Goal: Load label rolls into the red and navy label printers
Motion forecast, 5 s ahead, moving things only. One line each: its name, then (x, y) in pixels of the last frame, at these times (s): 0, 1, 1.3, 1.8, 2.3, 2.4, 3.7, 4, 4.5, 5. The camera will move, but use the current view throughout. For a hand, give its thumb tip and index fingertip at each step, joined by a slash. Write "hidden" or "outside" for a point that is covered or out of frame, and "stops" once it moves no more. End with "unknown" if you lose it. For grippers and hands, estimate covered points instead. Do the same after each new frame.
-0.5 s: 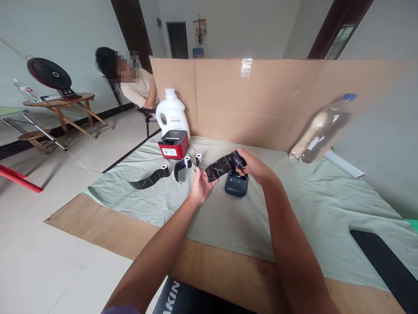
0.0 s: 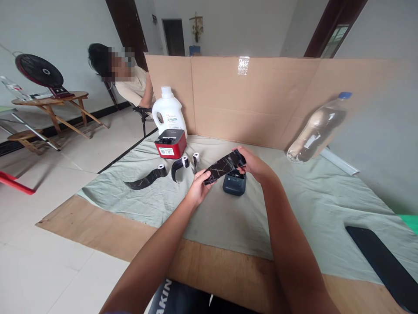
navy label printer: (234, 182) (234, 182) (234, 182) (234, 182) (234, 182) (234, 182) (233, 179) (233, 179) (234, 179) (243, 174)
black label roll: (236, 158) (239, 156) (236, 160) (235, 169) (234, 173) (234, 173) hidden hidden hidden hidden
left hand: (210, 172)/(209, 176) (221, 178)/(214, 186) (228, 186)/(223, 193) (231, 189)/(219, 198) (232, 192)/(226, 200) (233, 190)/(226, 199) (229, 198)/(221, 202) (230, 198)/(222, 203) (224, 181)/(224, 183) (238, 174)/(236, 170)
right hand: (236, 147)/(234, 154) (234, 160)/(237, 154) (236, 159)/(235, 159) (235, 169)/(232, 167) (235, 172)/(234, 167) (235, 172)/(234, 170) (236, 173)/(240, 167) (236, 173)/(240, 167) (234, 173)/(241, 175) (247, 160)/(248, 166)

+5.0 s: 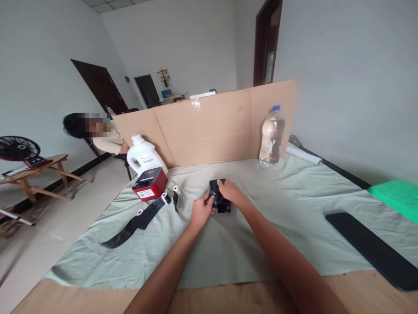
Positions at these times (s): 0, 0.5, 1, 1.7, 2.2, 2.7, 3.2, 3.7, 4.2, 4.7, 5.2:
navy label printer: (219, 194) (277, 176) (283, 177) stops
red and black label printer: (150, 184) (150, 184) (150, 184) (150, 184) (146, 184) (187, 173) (211, 189) stops
left hand: (216, 195)/(215, 191) (275, 178)/(275, 177) (280, 180)/(276, 174) (143, 178)/(142, 173) (133, 186)/(134, 185) (171, 178)/(174, 172) (197, 193)/(197, 183) (196, 194)/(197, 184) (196, 197)/(200, 191) stops
right hand: (220, 179)/(225, 184) (279, 165)/(280, 168) (288, 166)/(288, 168) (186, 185)/(187, 175) unknown

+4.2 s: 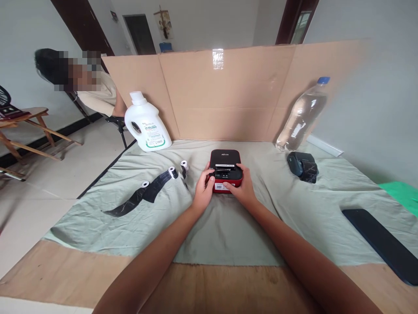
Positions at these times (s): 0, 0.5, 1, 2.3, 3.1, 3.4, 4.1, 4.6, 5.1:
black label roll: (144, 188) (144, 188) (144, 188) (144, 188) (140, 181) (207, 159) (226, 165) (226, 177) hidden
left hand: (213, 177)/(215, 171) (213, 177)/(213, 172) (211, 177)/(213, 173) (212, 177)/(212, 170) (210, 179)/(211, 167) (212, 179)/(212, 171) (217, 188)/(224, 178) (215, 188)/(226, 182) (214, 185)/(222, 176)
right hand: (225, 183)/(237, 165) (224, 183)/(236, 166) (237, 168)/(233, 159) (166, 188)/(159, 182) (140, 188)/(139, 185) (201, 156)/(196, 148) (228, 166)/(223, 166) (240, 145)/(237, 140) (238, 166)/(237, 157)

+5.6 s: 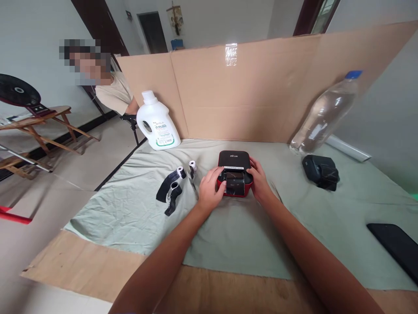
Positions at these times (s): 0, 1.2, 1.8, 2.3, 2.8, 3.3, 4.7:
navy label printer: (320, 171) (320, 171) (320, 171) (320, 171) (320, 171) (320, 171) (244, 177)
red and black label printer: (234, 173) (234, 173) (234, 174) (190, 142) (161, 151) (161, 153) (164, 154)
left hand: (224, 180)/(224, 168) (222, 181)/(221, 169) (222, 180)/(218, 165) (173, 146)/(174, 133) (148, 152)/(152, 145) (149, 154)/(153, 150) (257, 240)/(259, 218)
right hand: (246, 169)/(247, 157) (250, 168)/(247, 161) (250, 180)/(247, 169) (192, 160)/(202, 132) (167, 159)/(169, 140) (164, 158)/(168, 144) (258, 187)/(242, 163)

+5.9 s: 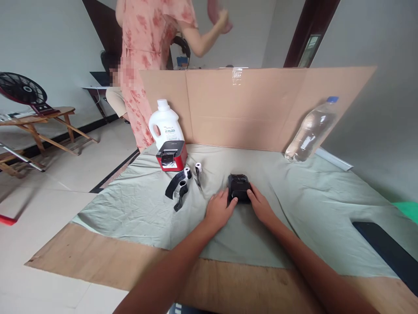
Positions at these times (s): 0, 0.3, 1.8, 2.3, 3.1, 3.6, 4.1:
left hand: (235, 198)/(230, 189) (235, 198)/(232, 189) (229, 180)/(230, 177) (227, 182)/(231, 182) (223, 194)/(229, 185) stops
right hand: (247, 192)/(246, 182) (238, 202)/(246, 182) (241, 180)/(241, 177) (241, 184)/(245, 176) (245, 182)/(245, 173) (246, 181)/(250, 173) (247, 182)/(251, 172)

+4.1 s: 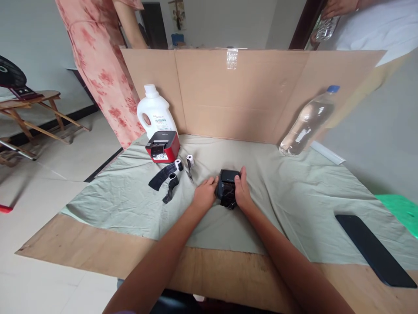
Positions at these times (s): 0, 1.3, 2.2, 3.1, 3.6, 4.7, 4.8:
black label roll: hidden (231, 180) (230, 170) (120, 177) (143, 176) (146, 177) (146, 177)
left hand: (214, 188)/(220, 180) (223, 185)/(220, 175) (217, 180)/(220, 175) (130, 179)/(126, 180) (150, 179)/(141, 172) (182, 163)/(179, 160) (185, 158)/(183, 151)
right hand: (237, 175)/(243, 166) (235, 175)/(232, 173) (235, 174)/(235, 167) (212, 169)/(211, 160) (217, 166)/(217, 159) (212, 170)/(212, 165) (211, 165)/(211, 166)

